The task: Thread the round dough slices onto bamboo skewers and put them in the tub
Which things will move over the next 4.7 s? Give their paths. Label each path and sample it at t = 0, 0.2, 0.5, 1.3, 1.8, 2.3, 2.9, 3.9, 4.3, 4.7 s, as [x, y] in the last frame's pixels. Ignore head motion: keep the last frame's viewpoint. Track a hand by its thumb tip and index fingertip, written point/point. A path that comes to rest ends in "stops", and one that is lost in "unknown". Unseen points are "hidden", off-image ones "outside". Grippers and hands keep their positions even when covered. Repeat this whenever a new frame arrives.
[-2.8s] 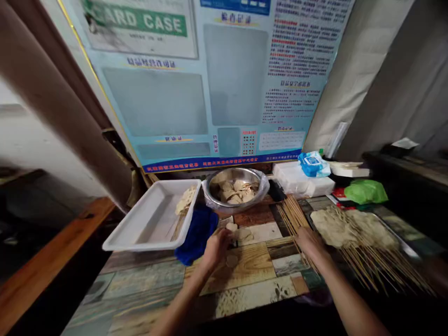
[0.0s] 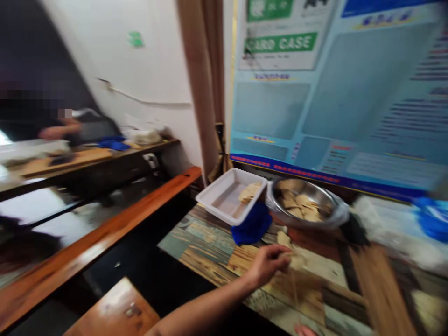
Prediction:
bamboo skewer: hidden [299, 303] [310, 307] [315, 304] [303, 300] [303, 298] [305, 302] [324, 315] [314, 309] [307, 306]
round dough slice: [284, 245] [301, 267] [312, 307] [318, 315] [307, 307] [306, 306] [308, 307] [327, 322] [315, 315] [309, 314]
round dough slice: hidden hidden hidden [296, 252] [300, 254] [301, 253] [304, 263] [321, 298] [310, 292] [304, 291]
left hand: [295, 262]/[294, 256] [299, 266]/[296, 254] [305, 290]/[303, 280] [296, 243]/[294, 245] [297, 247]/[295, 247] [301, 253]/[300, 251] [305, 265]/[304, 258] [299, 255]/[298, 255] stops

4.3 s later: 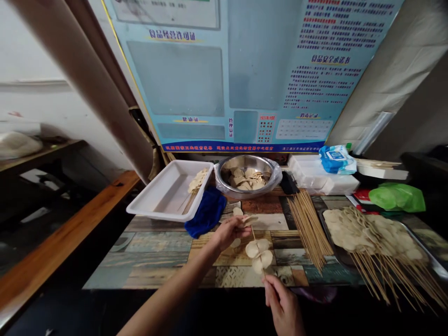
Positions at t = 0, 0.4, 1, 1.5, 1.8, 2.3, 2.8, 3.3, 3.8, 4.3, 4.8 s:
bamboo skewer: [260, 259] [257, 258] [255, 260] [258, 259] [258, 259] [256, 264] [262, 274] [294, 272] [286, 265] [259, 269] [257, 268]
round dough slice: [262, 262] [259, 263] [257, 263] [260, 264] [259, 262] [256, 259] [258, 262] [293, 261] [285, 260] [260, 268] [257, 267]
round dough slice: [257, 247] [254, 248] [252, 249] [255, 250] [254, 249] [251, 245] [255, 249] [288, 247] [280, 246] [253, 254] [251, 253]
round dough slice: [247, 219] [246, 222] [243, 222] [247, 224] [247, 226] [248, 231] [252, 236] [284, 235] [275, 234] [247, 243] [245, 242]
round dough slice: hidden hidden hidden hidden hidden hidden hidden hidden [236, 235] [236, 229] [239, 225]
left hand: [245, 222]/[246, 219] [244, 221]/[245, 221] [245, 223]/[247, 223] [245, 224]/[245, 224] [246, 228]/[247, 226] [246, 234]/[247, 234] [251, 241]/[254, 234] [267, 267]/[268, 267] [237, 230]/[241, 231] [241, 222]/[240, 223] [239, 222]/[239, 219]
right hand: [268, 282]/[260, 286] [263, 283]/[257, 287] [262, 283]/[256, 289] [266, 286]/[259, 283] [265, 284]/[258, 281] [260, 277]/[254, 281] [266, 278]/[260, 286] [299, 282]/[291, 284] [290, 283]/[283, 284] [266, 289]/[258, 294] [261, 288]/[255, 293]

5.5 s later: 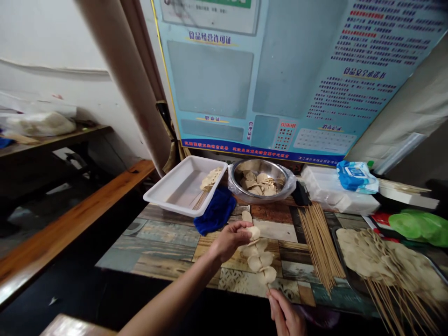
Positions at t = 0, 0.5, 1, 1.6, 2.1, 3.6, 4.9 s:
bamboo skewer: [264, 274] hidden hidden [255, 273] [250, 276] [227, 243] [201, 200]
round dough slice: [266, 276] hidden hidden [253, 271] [248, 271] [223, 230] [206, 186]
round dough slice: [260, 261] hidden hidden [251, 255] [246, 255] [221, 219] [207, 180]
round dough slice: [255, 248] hidden hidden [247, 245] [242, 245] [217, 210] [209, 175]
round dough slice: [253, 232] [253, 231] [247, 233] [246, 235] [240, 234] [216, 200] [212, 170]
left hand: [252, 235]/[252, 226] [252, 233]/[252, 229] [248, 237]/[252, 236] [249, 260]/[252, 260] [243, 260]/[247, 255] [204, 214]/[216, 214] [207, 196]/[207, 196]

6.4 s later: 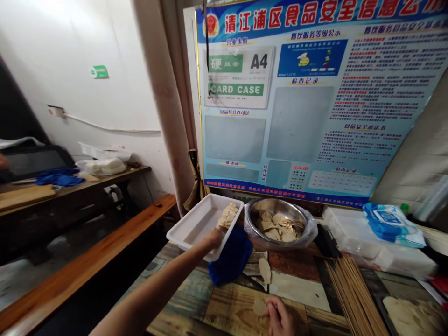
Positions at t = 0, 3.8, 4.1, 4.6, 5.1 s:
bamboo skewer: hidden hidden hidden [344, 297] [297, 298]
left hand: [222, 237]/[223, 232] [263, 280]/[281, 272] [258, 273]/[264, 255] [243, 289]/[247, 280] [244, 285]/[245, 284]
right hand: [271, 304]/[264, 303] [312, 332]/[301, 327] outside [353, 331]/outside outside

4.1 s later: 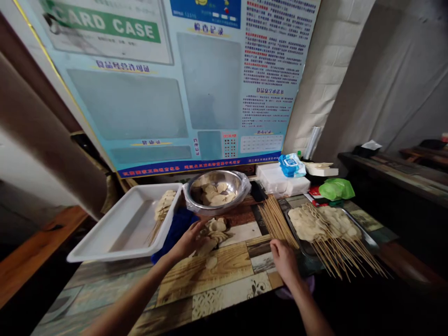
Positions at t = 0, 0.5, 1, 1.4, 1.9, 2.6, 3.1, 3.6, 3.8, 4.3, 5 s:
bamboo skewer: hidden [269, 221] [237, 239] [207, 274] [211, 277] [216, 277] [217, 281] [223, 280] [227, 268] [226, 271] [225, 278]
round dough slice: hidden hidden [193, 242] [189, 241] [189, 241] [197, 246] [201, 250] [216, 267] [226, 267] [225, 271] [223, 275]
round dough slice: hidden hidden hidden hidden hidden hidden hidden [189, 244] [189, 244] [192, 246] [195, 255]
left hand: [205, 237]/[209, 221] [194, 256]/[197, 248] [193, 254]/[195, 252] [181, 243]/[183, 243] [185, 241]/[188, 241] [192, 246]/[194, 244] [196, 251]/[198, 246] [211, 267]/[214, 266] [207, 258]/[207, 257] [189, 246]/[186, 250] [191, 258]/[188, 256]
right hand: [272, 245]/[268, 247] [273, 238]/[278, 240] [244, 265]/[245, 270] [224, 314]/[218, 309] [228, 315]/[221, 310] [234, 314]/[227, 308] [233, 319]/[226, 315] [233, 314]/[228, 312] [240, 309]/[235, 306] [238, 313]/[233, 309] [238, 319]/[232, 315]

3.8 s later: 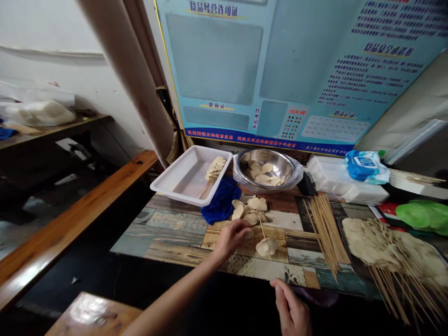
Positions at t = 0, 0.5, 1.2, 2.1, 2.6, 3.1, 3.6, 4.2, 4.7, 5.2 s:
bamboo skewer: [267, 249] [267, 251] [264, 257] [254, 262] [254, 263] [256, 263] [259, 269] [272, 265] [260, 271] [258, 270]
round dough slice: [266, 247] [266, 251] [263, 253] [253, 259] [251, 258] [254, 258] [255, 256] [268, 257] [256, 262] [253, 261]
round dough slice: [238, 213] [240, 216] [241, 225] [240, 220] [243, 225] [247, 224] [252, 239] [264, 244] [250, 248] [248, 246]
left hand: [252, 232]/[250, 231] [237, 215]/[233, 217] [236, 225]/[232, 222] [236, 218]/[236, 217] [240, 222]/[241, 222] [242, 225]/[241, 223] [251, 241]/[249, 235] [241, 241]/[242, 234] [238, 220]/[237, 221] [242, 224]/[241, 223]
right hand: [277, 292]/[269, 285] [277, 295]/[268, 288] [274, 300]/[266, 291] [267, 307]/[258, 301] [268, 304]/[259, 299] [270, 305]/[261, 298] [268, 302]/[260, 294] [281, 304]/[273, 295] [272, 310]/[264, 301] [269, 306]/[261, 299]

